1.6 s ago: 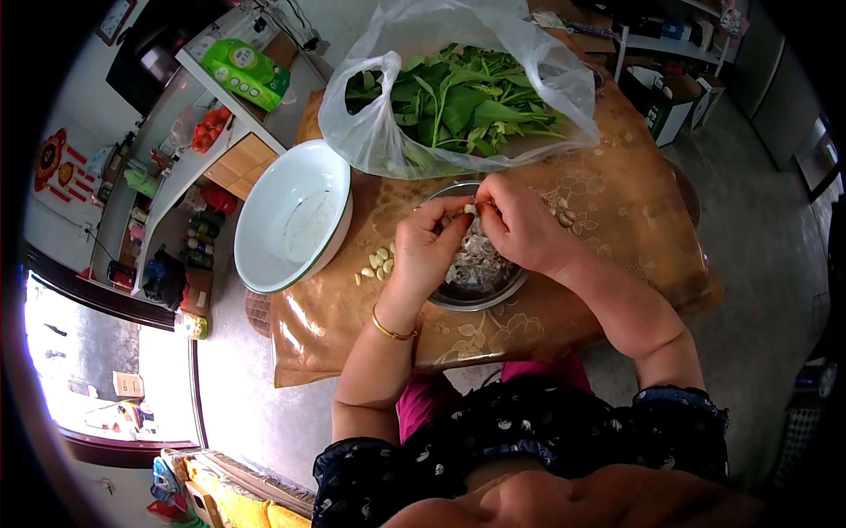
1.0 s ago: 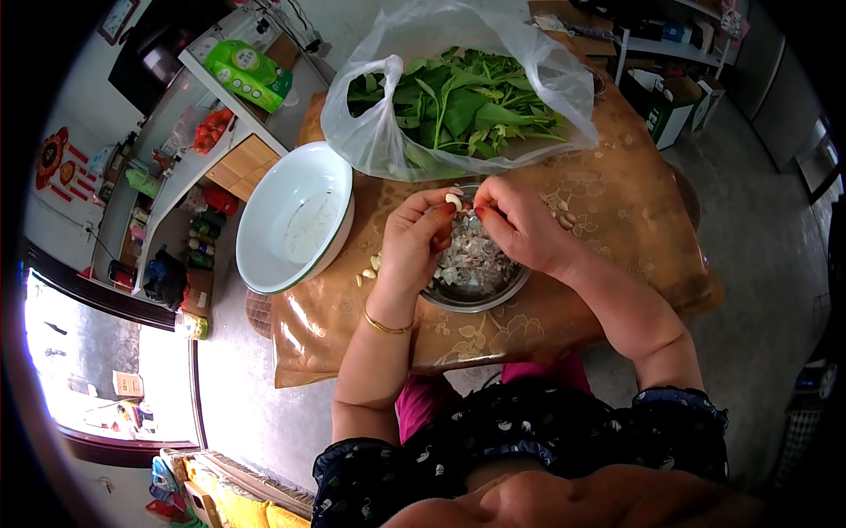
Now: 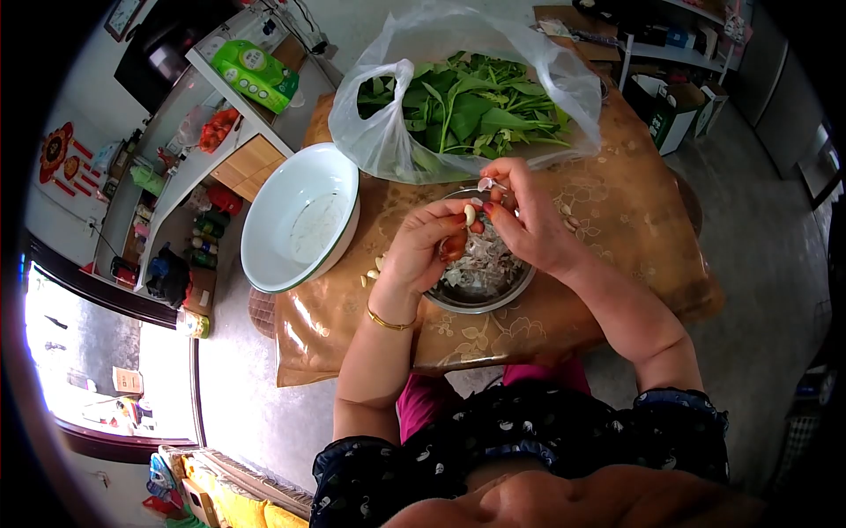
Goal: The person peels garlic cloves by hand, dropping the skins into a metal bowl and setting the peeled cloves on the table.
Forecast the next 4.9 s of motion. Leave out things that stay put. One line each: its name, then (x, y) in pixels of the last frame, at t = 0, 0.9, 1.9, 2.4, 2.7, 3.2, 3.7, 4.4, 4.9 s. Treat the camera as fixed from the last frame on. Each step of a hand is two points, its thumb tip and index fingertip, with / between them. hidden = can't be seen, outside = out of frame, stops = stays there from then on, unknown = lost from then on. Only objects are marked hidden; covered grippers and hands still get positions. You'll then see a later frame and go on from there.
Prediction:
small pale garlic clove: (469, 214) (461, 205) (416, 223) (457, 228) (419, 231) hidden hidden (365, 266) (365, 266)
left hand: (458, 219)/(475, 205) (454, 209)/(461, 198) (406, 227)/(413, 223) (449, 229)/(452, 228) (414, 232)/(419, 236) (360, 265)/(358, 263) (360, 253)/(371, 246) (468, 195)/(479, 196) (473, 222)/(477, 202)
right hand: (494, 209)/(487, 184) (483, 228)/(479, 205) (474, 239)/(470, 224) (471, 241)/(470, 232) (474, 236)/(475, 231) (479, 237)/(480, 234) (481, 233)/(478, 231) (479, 230)/(459, 210) (474, 237)/(459, 220)

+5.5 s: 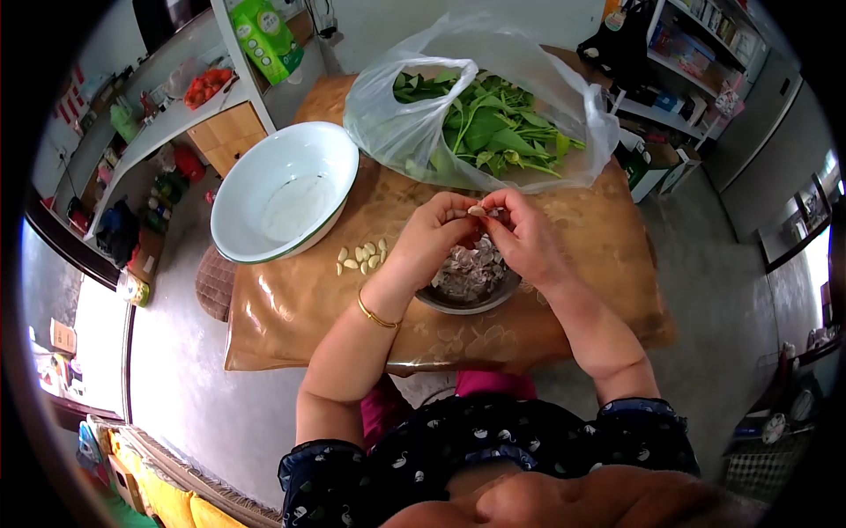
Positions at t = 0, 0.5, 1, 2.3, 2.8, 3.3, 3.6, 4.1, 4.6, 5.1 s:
slender curved garlic clove: (476, 211) (473, 208) (477, 215) (479, 215) (461, 197) (470, 213) (477, 216) (482, 222) (482, 214) (471, 204)
left hand: (473, 220)/(479, 207) (473, 218)/(471, 207) (471, 222)/(474, 209) (471, 210)/(476, 205) (457, 199)/(462, 198) (464, 217)/(466, 210) (470, 225)/(473, 217) (476, 226)/(475, 220) (475, 219)/(483, 213) (462, 204)/(475, 204)
right hand: (485, 219)/(485, 207) (488, 218)/(487, 214) (486, 218)/(487, 215) (495, 222)/(493, 223) (481, 243)/(480, 241) (487, 226)/(488, 215) (490, 220)/(492, 213) (490, 224)/(494, 217) (495, 212)/(496, 211) (496, 217)/(491, 213)

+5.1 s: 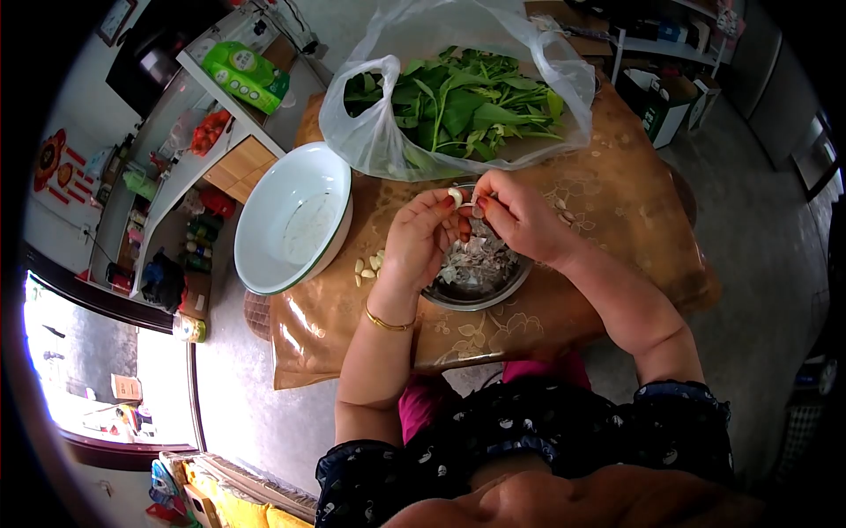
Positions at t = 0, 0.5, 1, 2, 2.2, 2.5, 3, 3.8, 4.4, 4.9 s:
slender curved garlic clove: (456, 197) (443, 191) (452, 194) (462, 202) (464, 202) (465, 203) (466, 205) (442, 202) (463, 210) (467, 210)
left hand: (447, 199)/(462, 194) (437, 195)/(446, 186) (447, 199)/(449, 183) (456, 208)/(463, 199) (458, 209)/(464, 201) (457, 207)/(464, 203) (458, 211)/(468, 205) (434, 202)/(449, 195) (453, 207)/(457, 205) (458, 211)/(463, 207)
right hand: (485, 205)/(479, 201) (474, 229)/(471, 227) (473, 227)/(474, 216) (480, 211)/(476, 204) (480, 214)/(477, 204) (480, 214)/(480, 204) (483, 217)/(483, 209) (484, 223)/(486, 219) (479, 217)/(477, 207) (484, 217)/(482, 211)

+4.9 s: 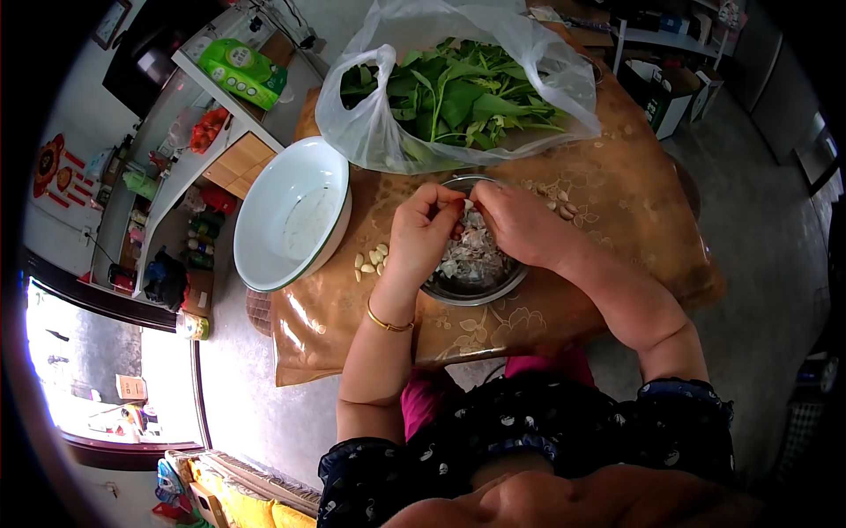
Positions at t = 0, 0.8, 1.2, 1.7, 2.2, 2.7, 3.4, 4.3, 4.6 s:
left hand: (458, 204)/(463, 200) (449, 198)/(456, 194) (454, 201)/(460, 197) (457, 202)/(464, 200) (451, 197)/(462, 192) (459, 203)/(469, 194) (444, 192)/(457, 186) (441, 190)/(446, 189) (447, 196)/(449, 196)

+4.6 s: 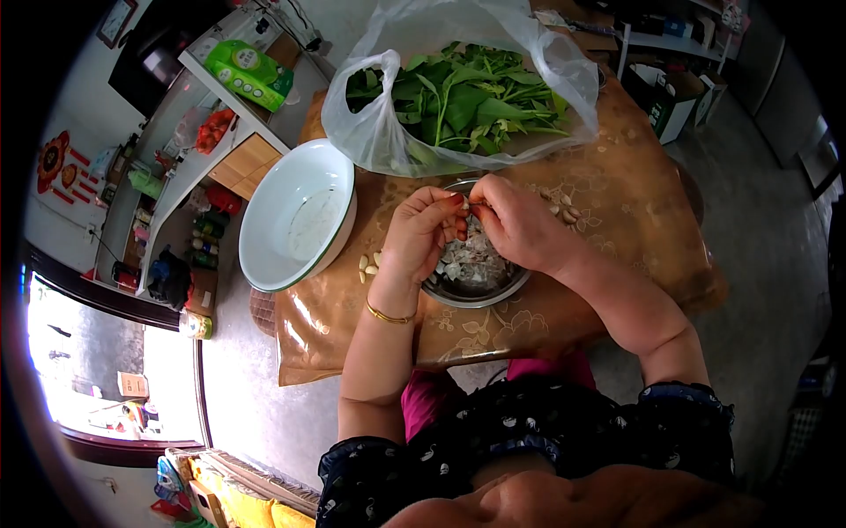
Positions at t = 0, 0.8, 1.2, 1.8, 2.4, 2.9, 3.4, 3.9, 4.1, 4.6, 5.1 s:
left hand: (451, 199)/(453, 199) (458, 203)/(459, 206) (459, 206)/(464, 202) (462, 214)/(467, 207) (445, 199)/(455, 190) (451, 199)/(459, 194) (451, 199)/(457, 196) (454, 201)/(459, 197) stops
right hand: (482, 209)/(484, 199) (486, 219)/(491, 211) (481, 211)/(487, 201) (488, 202)/(491, 191) (491, 205)/(484, 196) (484, 206)/(487, 196) (485, 204)/(486, 197) (486, 215)/(489, 205) (486, 211)/(488, 201) (491, 199)/(492, 190) (495, 193)/(499, 190)

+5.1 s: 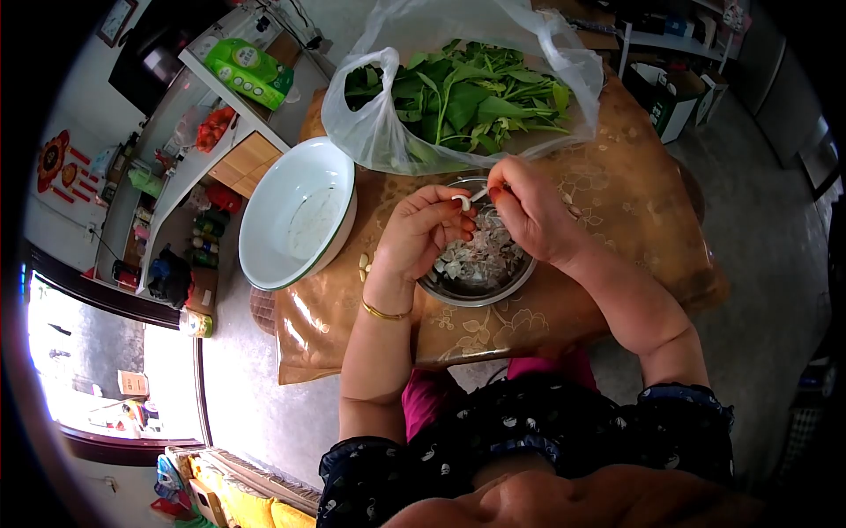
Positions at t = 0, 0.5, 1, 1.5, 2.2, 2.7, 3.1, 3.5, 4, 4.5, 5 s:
right hand: (496, 191)/(500, 189) (486, 206)/(484, 197) (485, 206)/(486, 199) (486, 212)/(484, 205) (490, 205)/(493, 195) (495, 194)/(496, 184) (495, 201)/(494, 194) (486, 214)/(489, 206) (483, 202)/(483, 195) (492, 196)/(492, 188) (488, 198)/(483, 186)

